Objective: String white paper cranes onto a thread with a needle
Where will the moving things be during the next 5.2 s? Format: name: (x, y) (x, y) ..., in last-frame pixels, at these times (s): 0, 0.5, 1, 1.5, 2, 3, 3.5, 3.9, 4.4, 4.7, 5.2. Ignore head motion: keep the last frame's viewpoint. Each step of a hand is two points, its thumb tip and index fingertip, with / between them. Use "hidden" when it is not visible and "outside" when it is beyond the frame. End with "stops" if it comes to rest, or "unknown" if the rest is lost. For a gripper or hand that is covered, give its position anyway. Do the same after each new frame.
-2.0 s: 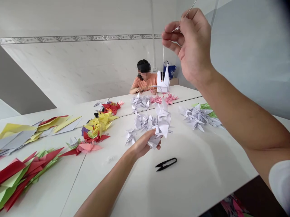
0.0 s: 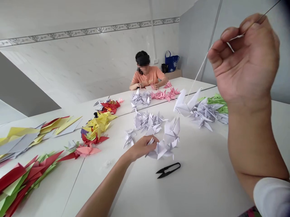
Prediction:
string of white paper cranes: (171, 130) (170, 124) (171, 126) (175, 128) (180, 127) (173, 136) (168, 134) (170, 134) (172, 135) (173, 134) (171, 134)
long sewing needle: (267, 12) (224, 52) (215, 55) (217, 55) (216, 55) (181, 79) (183, 78) stops
left hand: (160, 145)/(159, 147) (159, 139)/(158, 139) (159, 137)/(155, 138) (160, 139)/(160, 135) (159, 145)/(165, 133) (159, 144)/(160, 139) (159, 145)/(161, 147) (163, 146)/(160, 147) (162, 144)/(163, 144) (162, 143)/(162, 146) (163, 146)/(163, 142)
right hand: (244, 29)/(247, 33) (214, 61)/(215, 60) (206, 64)/(208, 64) (207, 64)/(209, 64) (206, 63)/(209, 65) (177, 81)/(180, 86) stops

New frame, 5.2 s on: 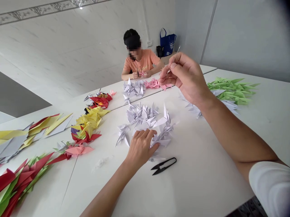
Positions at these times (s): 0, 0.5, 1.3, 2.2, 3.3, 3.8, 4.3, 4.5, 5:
string of white paper cranes: (163, 131) (163, 129) (147, 111) (144, 121) (138, 178) (136, 166) (140, 163) (140, 163) (139, 166)
long sewing needle: (176, 55) (183, 48) hidden outside (137, 112) (143, 110) (145, 111) (146, 109) (148, 114)
left hand: (157, 142)/(156, 137) (157, 144)/(152, 132) (152, 135)/(156, 131) (136, 116)/(134, 103) (133, 123)/(132, 131) (124, 124)/(134, 122) (134, 124)/(135, 133) (135, 126)/(138, 132) (139, 125)/(138, 133)
right hand: (169, 61)/(174, 70) (176, 54)/(180, 62) unknown

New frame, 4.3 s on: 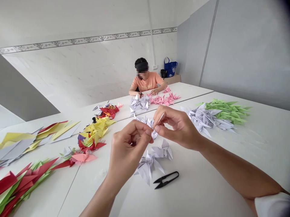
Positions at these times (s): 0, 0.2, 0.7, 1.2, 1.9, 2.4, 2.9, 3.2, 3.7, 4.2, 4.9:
string of white paper cranes: (154, 158) (154, 158) (154, 160) (154, 160) (153, 161) (153, 161) (153, 162) (152, 161) (155, 160) (151, 164) (155, 162)
long sewing needle: (159, 120) (160, 119) (161, 122) (161, 122) (163, 120) (164, 120) (163, 125) (166, 129) (183, 98) hidden hidden
left hand: (150, 129)/(150, 136) (151, 131)/(152, 136) (153, 130)/(152, 137) (150, 133)/(152, 139) (151, 136)/(152, 139) (151, 132)/(151, 133) (149, 129)/(147, 136) (148, 127)/(146, 134) (140, 126)/(140, 124) (140, 128)/(146, 119) (145, 130)/(154, 121)
right hand: (153, 131)/(157, 133) (155, 129)/(160, 131) (155, 130)/(159, 133) (156, 131)/(159, 133) (155, 129)/(159, 131) (157, 129)/(161, 130) (156, 134)/(160, 135) (158, 138)/(163, 139) (172, 109)/(176, 112) (142, 147)/(148, 143) (153, 143)/(158, 140)

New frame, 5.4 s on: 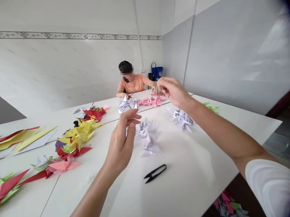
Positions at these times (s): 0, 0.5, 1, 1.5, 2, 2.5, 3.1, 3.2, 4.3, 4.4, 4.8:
string of white paper cranes: (150, 139) (178, 117) (167, 109) (179, 115) (182, 117) (182, 117) hidden hidden hidden hidden hidden
left hand: (134, 123)/(138, 112) (143, 126)/(148, 121) (153, 134)/(158, 137) (157, 138)/(161, 141) (166, 145)/(168, 146) (167, 148)/(171, 147) (164, 152)/(171, 150) (165, 152)/(171, 151) (163, 146)/(167, 140) (162, 141)/(164, 133) (173, 126)/(165, 116)
right hand: (154, 81)/(161, 88) (182, 86)/(187, 92) (164, 59)/(167, 61) (212, 126)/(217, 134) (215, 138)/(210, 139) (212, 144)/(211, 149) (213, 148)/(204, 145) (213, 136)/(205, 130) (181, 111)/(180, 109) (181, 110)/(180, 107) (199, 126)/(194, 122)

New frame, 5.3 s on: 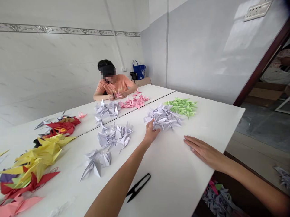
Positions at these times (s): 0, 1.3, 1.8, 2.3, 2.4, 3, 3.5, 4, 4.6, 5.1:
loose white thread: (57, 212) (57, 212) (57, 212) (63, 212) (65, 213) (94, 176) (95, 170) (98, 170) (94, 158) (110, 154)
left hand: (160, 127)/(155, 120) (148, 165)/(152, 148) (136, 183)/(146, 170) (58, 216)/(56, 214) (67, 204)/(65, 210) (84, 174)/(89, 176) (81, 180)/(83, 183) (85, 182)/(83, 185) (69, 175)/(75, 175) (83, 188)/(86, 190)
right hand: (191, 150)/(182, 141) (207, 131)/(202, 126) (172, 137)/(168, 137) (128, 175)/(125, 178) (117, 177)/(115, 181) (94, 172)/(100, 174) (84, 186)/(92, 175) (88, 184)/(93, 180) (105, 138)/(112, 139) (120, 116)/(126, 116)

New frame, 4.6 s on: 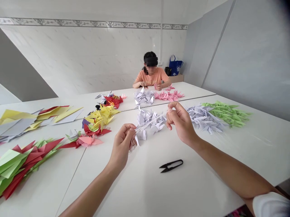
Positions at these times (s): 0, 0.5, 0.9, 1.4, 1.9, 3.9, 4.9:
long sewing needle: hidden hidden hidden hidden (212, 96) hidden (166, 116)
loose white thread: (147, 124) (158, 126) (144, 129) (124, 144) hidden hidden (146, 173)
left hand: (135, 127)/(135, 130) (136, 141)/(136, 145) (110, 151)/(106, 156) (103, 152)/(101, 161) (110, 142)/(109, 148) (105, 113)/(105, 92) (154, 123)/(154, 118)
right hand: (167, 109)/(170, 113) (184, 95)/(187, 97) (184, 95)/(187, 97) (220, 77)/(228, 81) (191, 96)/(193, 96) (173, 108)/(172, 112) (162, 118)/(163, 122)

